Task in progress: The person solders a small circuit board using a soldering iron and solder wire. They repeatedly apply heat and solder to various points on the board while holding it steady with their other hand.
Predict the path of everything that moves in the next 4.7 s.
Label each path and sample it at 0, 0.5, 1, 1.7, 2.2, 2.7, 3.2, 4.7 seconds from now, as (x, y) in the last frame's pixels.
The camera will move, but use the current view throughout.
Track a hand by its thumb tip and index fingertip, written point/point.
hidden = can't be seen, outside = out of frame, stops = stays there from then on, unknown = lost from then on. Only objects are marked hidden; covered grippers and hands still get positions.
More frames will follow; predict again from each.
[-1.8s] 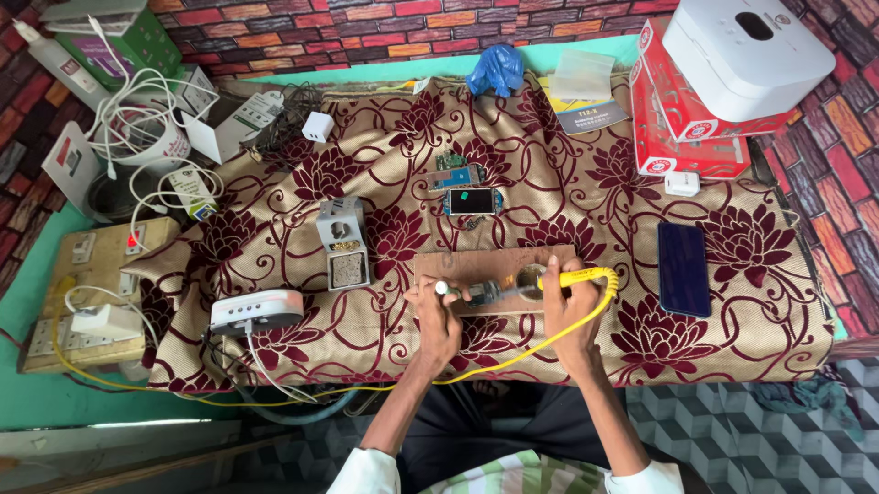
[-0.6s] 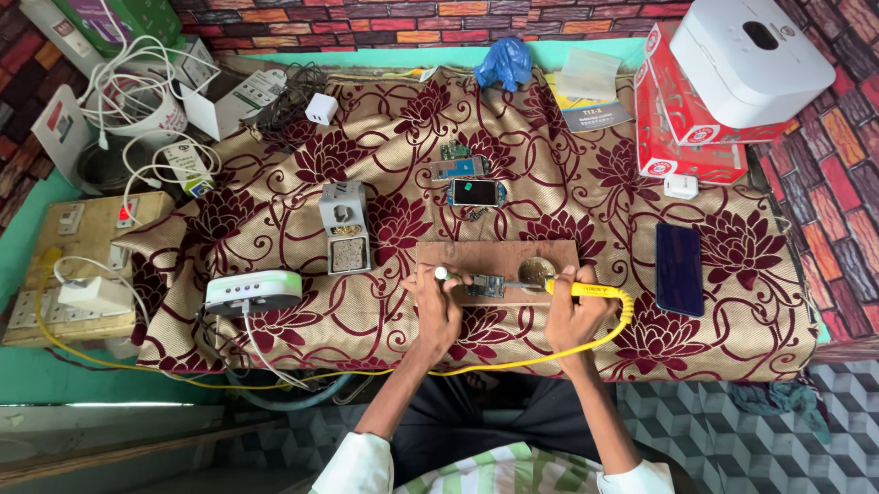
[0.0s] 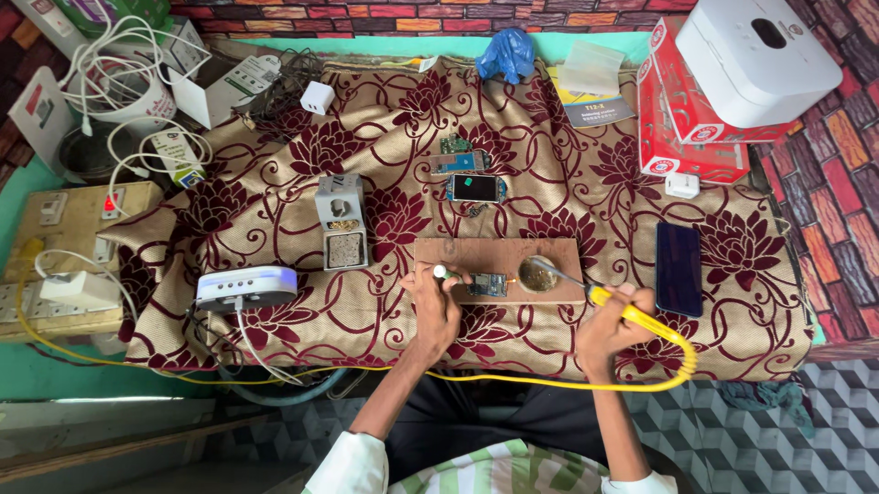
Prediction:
yellow soldering iron: (608, 301) (631, 296) (635, 333) (630, 375) (614, 358) (596, 336) (582, 333) (618, 338)
right hand: (625, 283)/(616, 306) (658, 290)/(633, 300) (645, 333)/(642, 327) (645, 382)/(649, 379) (626, 360)/(634, 359) (585, 341)/(608, 337) (568, 333)/(583, 334) (642, 342)/(616, 338)

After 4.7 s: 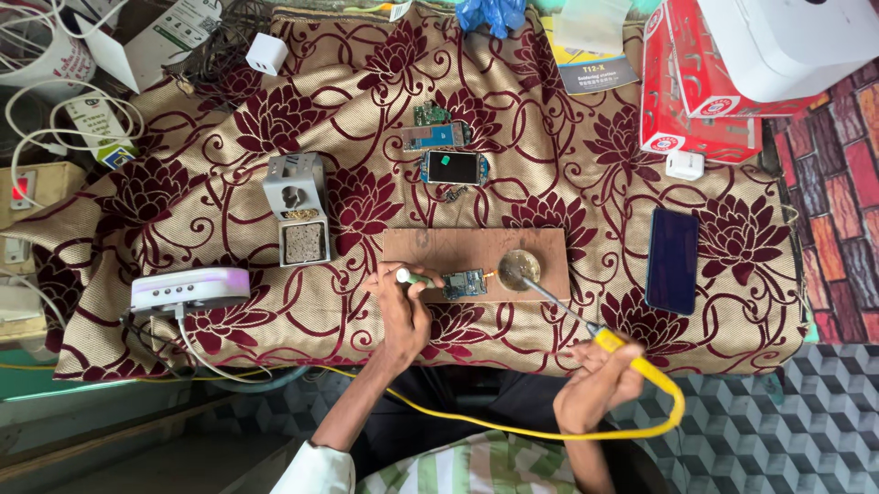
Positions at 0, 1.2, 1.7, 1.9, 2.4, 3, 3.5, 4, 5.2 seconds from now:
yellow soldering iron: (610, 342) (580, 327) (583, 325) (587, 323) (592, 323) (599, 327) (598, 324) (588, 319) (567, 301)
small circuit board: (464, 283) (469, 281) (470, 277) (463, 278) (476, 284) (491, 275) (461, 277) stops
green screwdriver with white cap: (413, 277) (426, 287) (426, 284) (422, 287) (440, 301) (478, 261) (409, 284) (438, 285) (423, 278)
left hand: (411, 282)/(417, 276) (424, 286)/(431, 282) (420, 285)/(428, 275) (415, 289)/(420, 276) (439, 297)/(437, 289) (464, 275)/(475, 253) (401, 293)/(402, 269) (437, 289)/(440, 275) (422, 288)/(427, 269)
right hand: (636, 350)/(608, 340) (604, 320)/(583, 329) (611, 322)/(586, 327) (613, 322)/(589, 327) (621, 318)/(594, 326) (625, 318)/(597, 332) (624, 316)/(597, 328) (611, 325)/(591, 317) (599, 299)/(576, 301)

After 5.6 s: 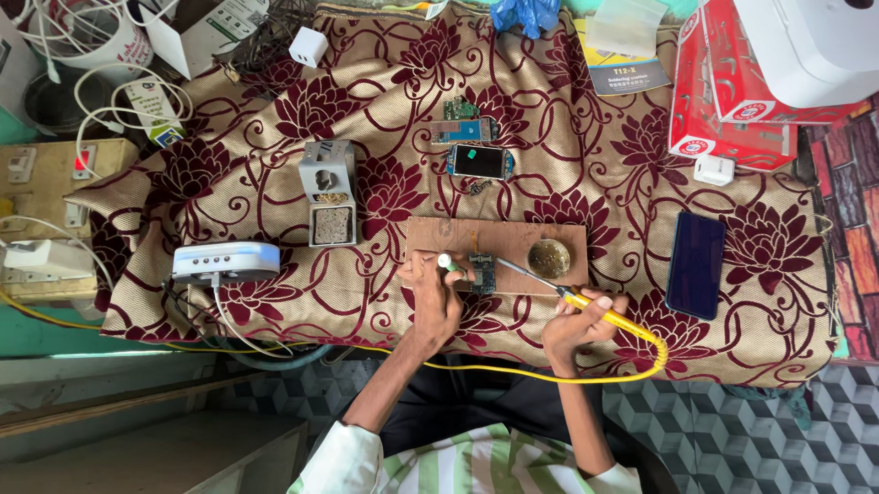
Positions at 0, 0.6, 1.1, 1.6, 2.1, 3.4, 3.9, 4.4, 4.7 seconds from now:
yellow soldering iron: (581, 302) (572, 304) (568, 300) (544, 238) (546, 254) (522, 252) (523, 280) (628, 318) (649, 316)
green screwdriver with white cap: (452, 265) (455, 272) (459, 272) (464, 271) (465, 273) (467, 276) (468, 277) (464, 278) (447, 275)
left hand: (445, 281)/(459, 259) (451, 280)/(459, 265) (457, 277)/(463, 265) (456, 289)/(464, 271) (458, 284)/(469, 269) (466, 281)/(471, 273) (465, 278)/(473, 278) (459, 286)/(462, 273) (444, 281)/(449, 277)
right hand: (608, 302)/(590, 301) (593, 295)/(578, 299) (589, 289)/(576, 299) (521, 228)/(537, 251) (535, 246)/(543, 246) (501, 252)/(518, 250) (506, 274)/(516, 280) (657, 324)/(638, 313) (680, 324)/(648, 310)

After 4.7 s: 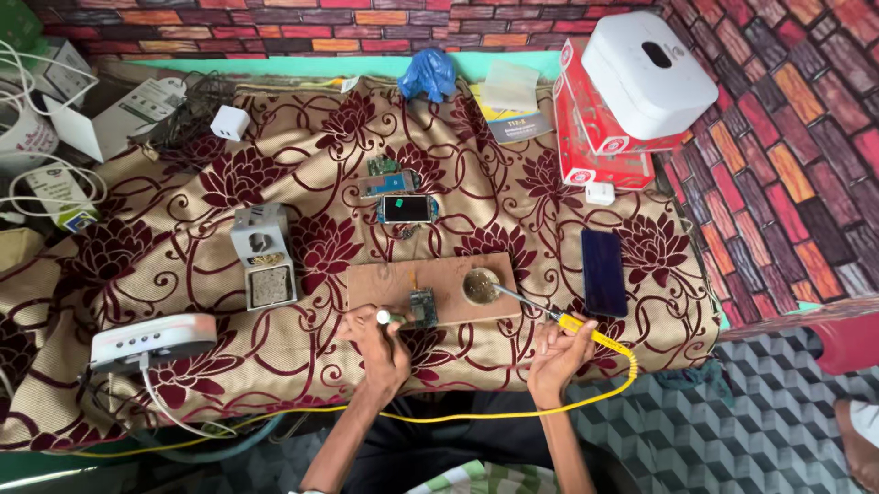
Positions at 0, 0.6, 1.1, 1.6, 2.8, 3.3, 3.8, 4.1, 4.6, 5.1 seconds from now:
yellow soldering iron: (573, 325) (567, 342) (545, 337) (520, 336) (552, 341) (495, 316) (487, 307) (482, 299) (477, 292) (453, 279)
left hand: (391, 323)/(395, 318) (391, 314)/(404, 310) (394, 310)/(406, 310) (396, 311)/(405, 309) (401, 320)/(404, 310) (402, 320)/(403, 307) (404, 320)/(407, 307) (406, 321)/(408, 310) (407, 319)/(408, 310) (407, 319)/(416, 314)
right hand: (597, 326)/(571, 320) (584, 343)/(574, 342) (539, 341)/(550, 331) (516, 340)/(522, 328) (566, 345)/(556, 338) (498, 307)/(493, 312) (486, 299)/(488, 308) (480, 293)/(483, 304) (472, 287)/(478, 299) (445, 294)/(435, 278)

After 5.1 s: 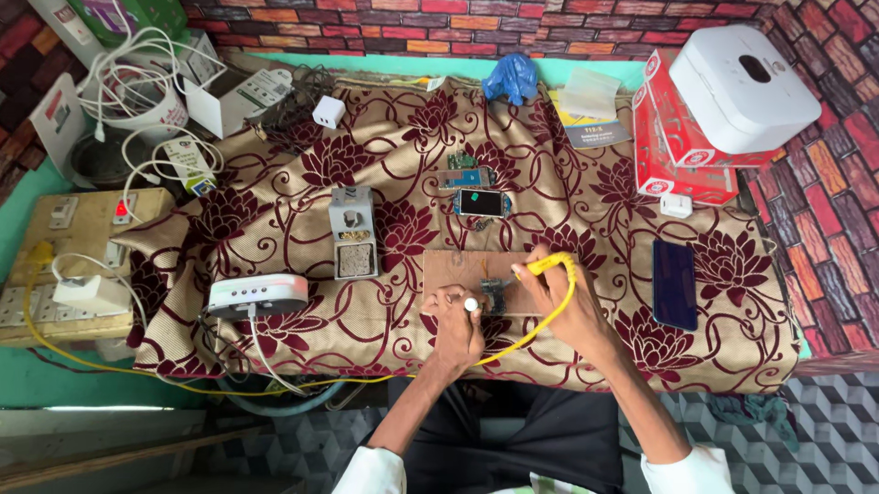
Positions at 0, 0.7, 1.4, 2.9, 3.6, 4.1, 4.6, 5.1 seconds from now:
yellow soldering iron: (533, 269) (527, 276) (532, 278) (540, 288) (553, 331) (579, 348) (581, 330) (584, 341)
right hand: (524, 283)/(515, 267) (514, 281)/(525, 276) (513, 277)/(530, 278) (527, 277)/(542, 296) (547, 324)/(552, 326) (598, 347)/(587, 344) (601, 331)/(590, 327) (603, 338)/(590, 330)

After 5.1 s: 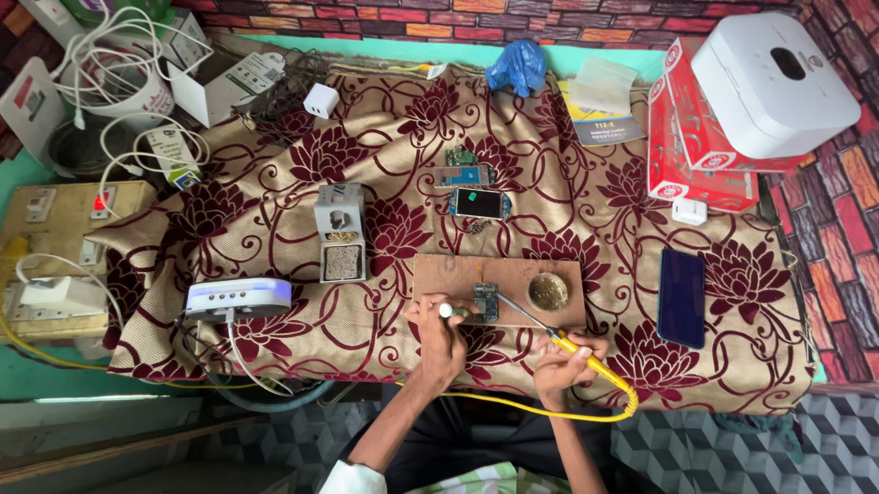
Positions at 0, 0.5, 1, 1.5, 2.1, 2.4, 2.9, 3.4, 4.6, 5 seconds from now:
yellow soldering iron: (570, 347) (560, 338) (554, 338) (542, 305) (529, 263) (538, 269) (512, 271) (516, 264) (505, 250) (506, 241)
green screwdriver with white cap: (453, 310) (459, 311) (461, 314) (461, 310) (460, 309) (452, 299) (450, 284) (447, 308) hidden hidden
left hand: (454, 311)/(457, 307) (457, 316)/(461, 307) (462, 320)/(473, 317) (463, 317)/(473, 310) (458, 317)/(463, 304) (459, 308)/(456, 301) (425, 306)/(452, 285) (427, 302)/(454, 284) (509, 262)/(498, 248) (516, 255)/(512, 247)
right hand: (590, 346)/(577, 336) (577, 340)/(569, 336) (565, 335)/(562, 340) (541, 290)/(549, 312) (513, 260)/(528, 266) (525, 258)/(544, 273) (497, 265)/(513, 275) (500, 262)/(518, 274) (533, 460)/(560, 432) (528, 448)/(548, 422)

